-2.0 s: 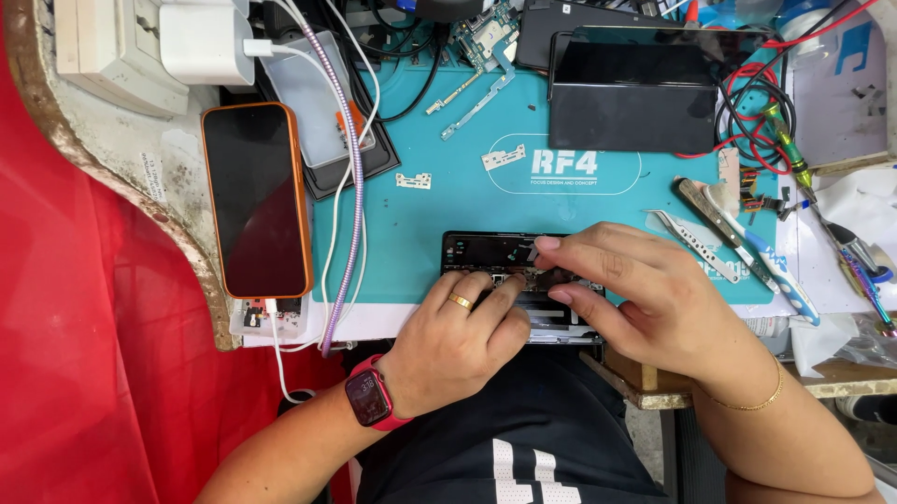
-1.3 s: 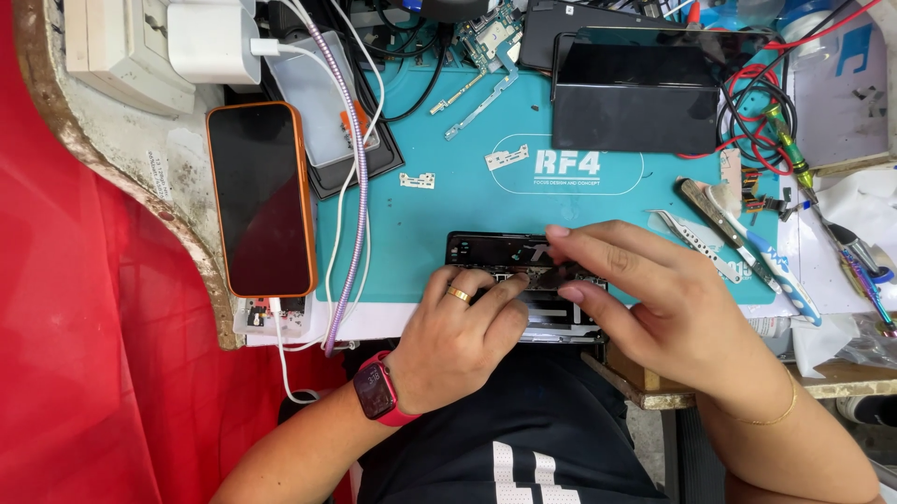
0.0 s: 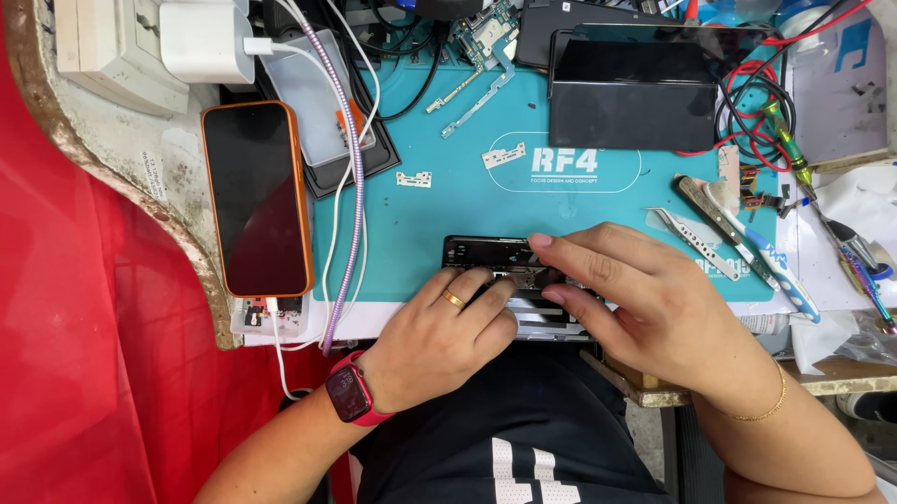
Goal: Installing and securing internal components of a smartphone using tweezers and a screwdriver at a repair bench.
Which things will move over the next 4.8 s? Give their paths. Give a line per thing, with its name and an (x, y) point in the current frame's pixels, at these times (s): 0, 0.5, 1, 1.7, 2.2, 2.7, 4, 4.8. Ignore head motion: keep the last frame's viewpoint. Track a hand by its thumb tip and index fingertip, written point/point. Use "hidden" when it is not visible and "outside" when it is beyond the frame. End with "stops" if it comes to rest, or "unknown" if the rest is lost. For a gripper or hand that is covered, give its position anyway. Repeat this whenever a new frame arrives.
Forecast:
black precision screwdriver: (547, 274) (554, 270) (560, 267) (560, 278) (585, 262) (569, 286) (546, 291) (591, 350)
silver metal hinge plate: (525, 279) (525, 279) (525, 279) (525, 279) (525, 279) (525, 279) (521, 282) (532, 307)
left hand: (502, 316)/(497, 322) (493, 305)/(495, 316) (508, 305)/(504, 298) (511, 304)/(506, 297) (510, 304)/(509, 293) (508, 305)/(508, 298) (503, 299)/(497, 296) (502, 297)/(500, 297)
right hand: (552, 293)/(535, 241) (542, 290)/(542, 230) (545, 293)/(552, 227) (561, 297)/(574, 265) (566, 288)/(594, 231) (563, 300)/(561, 288) (557, 302)/(552, 276) (555, 389)/(604, 342)

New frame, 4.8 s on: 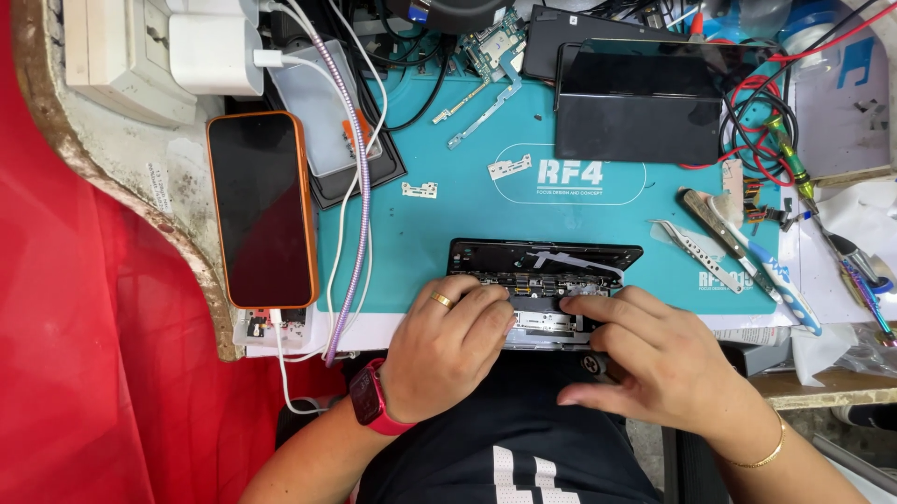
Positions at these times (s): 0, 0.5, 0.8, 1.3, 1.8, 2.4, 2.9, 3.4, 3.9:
black precision screwdriver: (596, 364) (573, 350) (559, 353) (560, 359) (565, 356) (576, 357) (608, 342) (570, 326) (562, 337)
silver metal hinge plate: (541, 322) (541, 322) (541, 322) (541, 322) (541, 322) (529, 298) (534, 289) (522, 292) (526, 288)
right hand: (559, 403)/(608, 356) (567, 353)/(590, 339) (564, 349)/(575, 336) (562, 349)/(581, 346) (550, 355)/(579, 340) (575, 355)/(552, 314) (584, 315)/(575, 297) (576, 313)/(545, 288) (582, 319)/(547, 299)

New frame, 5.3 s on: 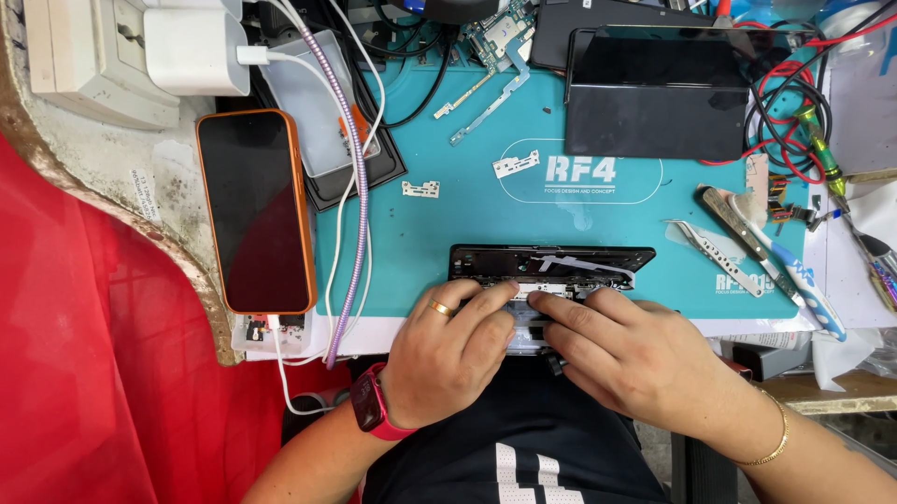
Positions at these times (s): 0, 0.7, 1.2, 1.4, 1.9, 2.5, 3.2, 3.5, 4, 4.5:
black precision screwdriver: (555, 363) (596, 353) (683, 326) (586, 361) (571, 359) (572, 363) (667, 350) (628, 345) (616, 339) (616, 338)
left hand: (506, 319)/(501, 323) (514, 320)/(510, 326) (514, 318)/(513, 322) (515, 318)/(514, 322) (514, 316)/(516, 325) (513, 320)/(518, 328) (528, 317)/(522, 313) stops
right hand: (561, 349)/(550, 331) (583, 364)/(584, 336) (657, 325)/(639, 324) (591, 355)/(590, 341) (587, 341)/(593, 348) (582, 343)/(596, 352) (694, 368)/(658, 327) (632, 356)/(676, 346) (625, 351)/(664, 343) (624, 351)/(663, 342)

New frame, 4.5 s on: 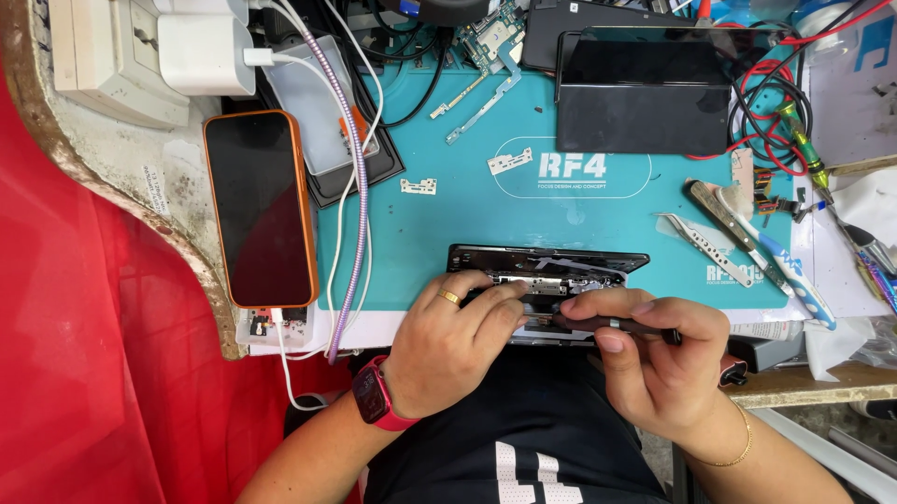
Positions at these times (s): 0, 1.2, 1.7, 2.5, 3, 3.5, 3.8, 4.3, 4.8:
black precision screwdriver: (605, 325) (560, 291) (555, 296) (556, 295) (551, 292) (542, 294) (549, 298) (549, 307) (766, 274)
left hand: (526, 312)/(515, 303) (516, 307)/(514, 303) (513, 307)/(515, 310) (512, 309)/(515, 312) (512, 309)/(515, 312) (507, 312)/(513, 317) (507, 309)/(511, 318) (509, 310)/(511, 319) (473, 342)/(480, 322)
right hand: (614, 337)/(650, 326) (573, 302)/(567, 255) (568, 312)/(564, 265) (564, 311)/(565, 266) (566, 312)/(558, 271) (573, 321)/(549, 290) (563, 311)/(562, 289) (587, 324)/(560, 305) (725, 230)/(703, 222)

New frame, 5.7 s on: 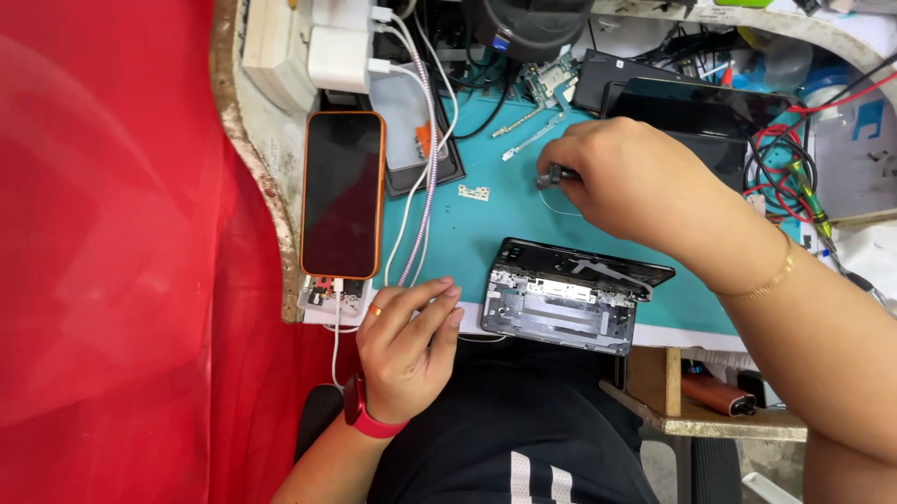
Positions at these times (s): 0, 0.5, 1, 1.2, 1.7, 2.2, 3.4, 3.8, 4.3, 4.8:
black precision screwdriver: (551, 178) (547, 174) (690, 306) (681, 325) (603, 322) (575, 331) (564, 357) (571, 353) (621, 304) (606, 305)
small perforated silver metal bracket: hidden hidden hidden (606, 316) (538, 290) (526, 281) (529, 279) (529, 279) (521, 275) (518, 273)
left hand: (455, 306)/(457, 295) (430, 325)/(439, 320) (469, 328)/(473, 320) (501, 321)/(502, 313) (520, 291)/(531, 281) (500, 276)/(506, 266) (503, 298)/(513, 299) (511, 301)/(513, 297) (531, 293)/(525, 294) (533, 296)/(525, 292)
right hand: (574, 180)/(548, 179) (549, 191)/(561, 181) (662, 303)/(631, 272) (624, 311)/(630, 308) (555, 312)/(551, 295) (578, 309)/(555, 298) (598, 336)/(555, 325) (604, 339)/(563, 322) (618, 310)/(661, 285) (606, 314)/(634, 297)

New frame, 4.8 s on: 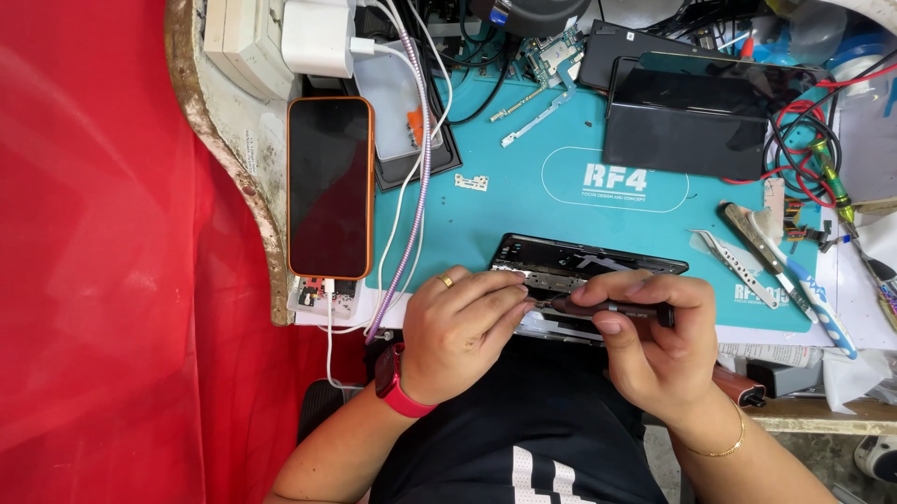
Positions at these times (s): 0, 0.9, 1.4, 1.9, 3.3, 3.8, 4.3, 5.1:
black precision screwdriver: (611, 308) (614, 308) (618, 296) (586, 292) (576, 280) (566, 285) (461, 233) (601, 284)
left hand: (532, 297)/(524, 293) (534, 297)/(525, 291) (533, 313)/(537, 293) (530, 317)/(538, 297) unknown
right hand: (610, 317)/(642, 300) (613, 316)/(644, 299) (600, 296)/(637, 276) (577, 294)/(593, 269) (590, 294)/(570, 244) (588, 284)/(571, 270) (487, 242)/(465, 227) (642, 280)/(634, 246)

